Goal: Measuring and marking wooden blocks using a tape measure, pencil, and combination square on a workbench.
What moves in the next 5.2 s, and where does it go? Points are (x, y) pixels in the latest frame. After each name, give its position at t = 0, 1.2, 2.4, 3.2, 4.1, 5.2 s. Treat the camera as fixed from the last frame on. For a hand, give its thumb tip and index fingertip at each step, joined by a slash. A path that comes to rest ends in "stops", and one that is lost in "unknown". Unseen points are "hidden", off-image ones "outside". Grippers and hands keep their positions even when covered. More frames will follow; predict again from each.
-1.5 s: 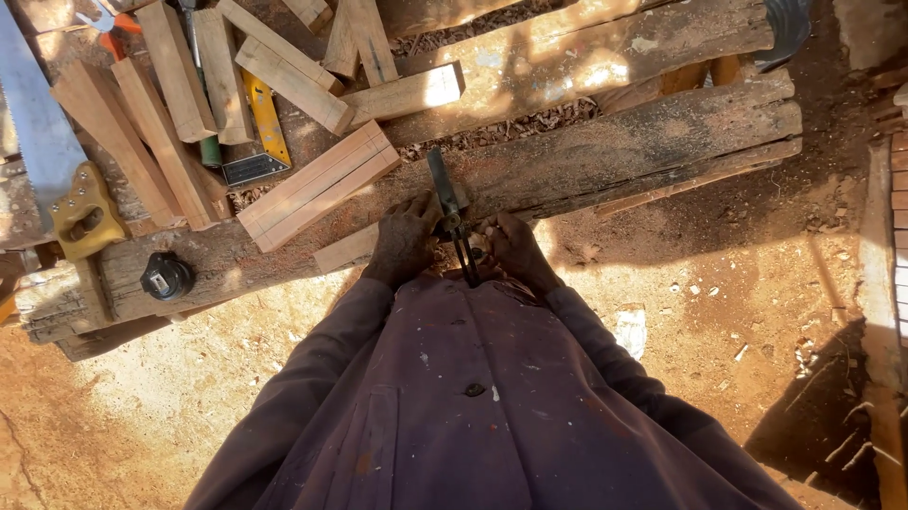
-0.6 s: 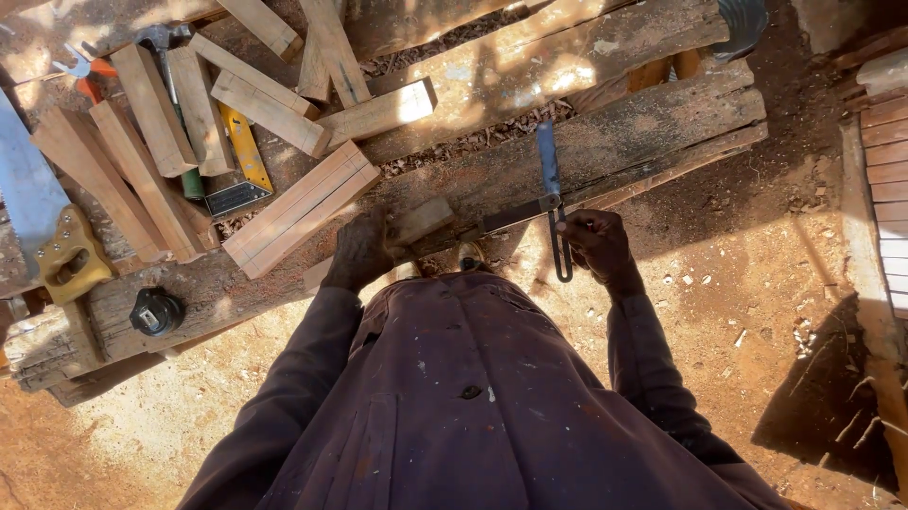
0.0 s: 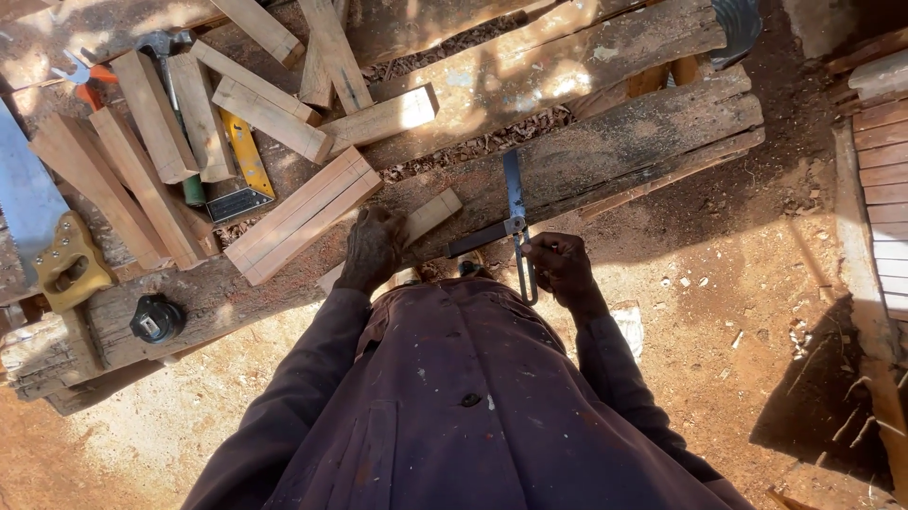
sliding bevel gauge with slotted blade: (515, 225) (419, 187) (421, 183) (414, 172) stops
narrow pale wooden block: (393, 241) (386, 232) stops
red pencil: (555, 246) (470, 214) (477, 208) (486, 208) (466, 185) (475, 197)
left hand: (407, 234)/(404, 221) (407, 199)/(401, 182) (414, 202)/(419, 178) (411, 203)/(417, 179) (412, 199)/(415, 175) (414, 205)/(412, 182)
right hand: (523, 246)/(524, 254) (447, 209)/(446, 212) (451, 205)/(450, 205) (503, 162)/(469, 194) (457, 185)/(452, 185) (474, 196)/(468, 196)

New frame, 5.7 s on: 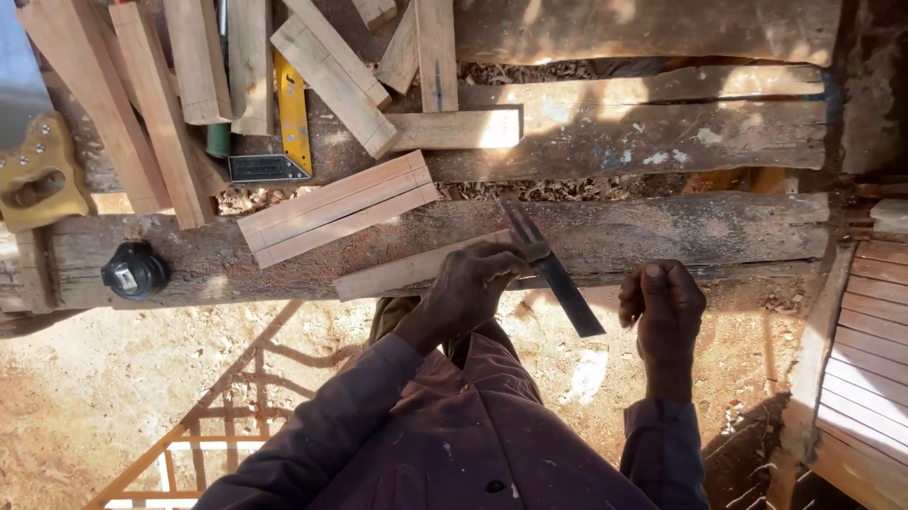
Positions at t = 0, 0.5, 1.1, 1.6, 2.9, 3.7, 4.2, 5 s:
sliding bevel gauge with slotted blade: (539, 255) (558, 319) (594, 312) (619, 316) (532, 268) (526, 263) stops
narrow pale wooden block: (423, 265) (423, 265) (424, 267) (439, 224) (464, 265) (453, 264) stops
red pencil: (572, 295) (606, 322) (641, 330) (668, 335) hidden hidden (569, 208) (579, 272)
left hand: (520, 271)/(527, 273) (537, 320)/(545, 315) (396, 258)/(436, 286) (454, 268)/(431, 267) (505, 286)/(530, 255) (504, 284)/(525, 250) stops
right hand: (655, 264)/(638, 281) (561, 328)/(558, 306) (599, 323)/(597, 307) (628, 326)/(625, 308) (534, 271)/(534, 265) (585, 227)/(570, 250) (560, 198)/(560, 208) (559, 267)/(550, 271)

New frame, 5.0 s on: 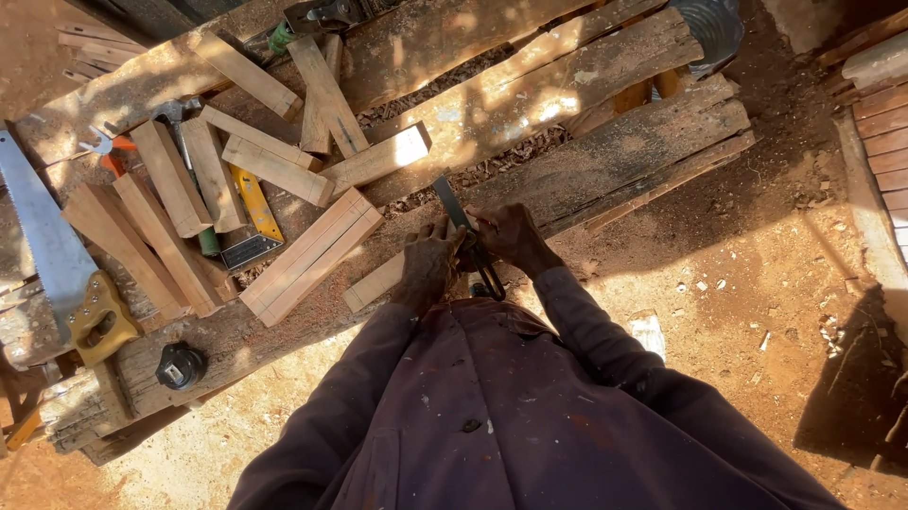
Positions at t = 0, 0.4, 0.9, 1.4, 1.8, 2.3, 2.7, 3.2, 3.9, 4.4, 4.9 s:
sliding bevel gauge with slotted blade: (467, 237) (466, 236) (471, 236) (543, 230) (537, 236) (512, 229) (475, 236) (444, 201) (447, 200) (442, 188) (443, 189)
narrow pale wooden block: (409, 262) (409, 260) (414, 259) (414, 261) (419, 264) (417, 254) (413, 236) (403, 223) (399, 205) stops
red pencil: (497, 219) (511, 243) (506, 257) (585, 257) hidden hidden hidden (491, 236) (499, 235) (509, 215) (480, 191)
left hand: (458, 261)/(464, 228) (459, 261)/(465, 227) (460, 262)/(467, 227) (427, 274)/(413, 243) (431, 266)/(428, 251) (478, 263)/(461, 227) (461, 256)/(469, 239) (437, 210)/(429, 194) (442, 216)/(446, 191) stops
right hand: (479, 221)/(476, 229) (513, 227)/(518, 238) (483, 265)/(484, 259) (557, 259)/(554, 250) (544, 267)/(543, 259) (521, 263)/(524, 259) (502, 238)/(502, 228) (467, 234)/(463, 240) (472, 235)/(470, 241) (518, 179)/(503, 196) (480, 194)/(481, 186)

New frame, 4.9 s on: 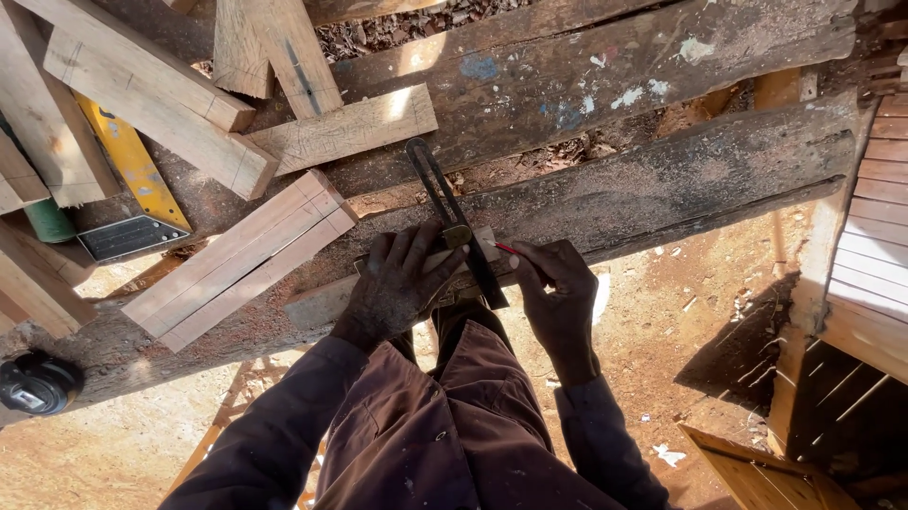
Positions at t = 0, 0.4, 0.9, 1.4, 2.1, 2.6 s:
sliding bevel gauge with slotted blade: (457, 234) (458, 236) (460, 240) (462, 251) (581, 431) (590, 430)
narrow pale wooden block: (392, 279) (391, 284) (394, 291) (397, 312) (383, 409) (376, 313)
red pencil: (514, 252) (509, 261) (520, 268) (552, 317) (599, 439) hidden
left hand: (448, 278)/(467, 245) (452, 281)/(466, 249) (458, 284)/(466, 253) (461, 292)/(473, 265) (543, 484)/(571, 463) (369, 340)/(378, 272)
right hand: (512, 258)/(515, 243) (503, 257)/(499, 247) (511, 263)/(504, 253) (545, 319)/(539, 315) (562, 434)/(563, 434) (576, 452)/(570, 455)

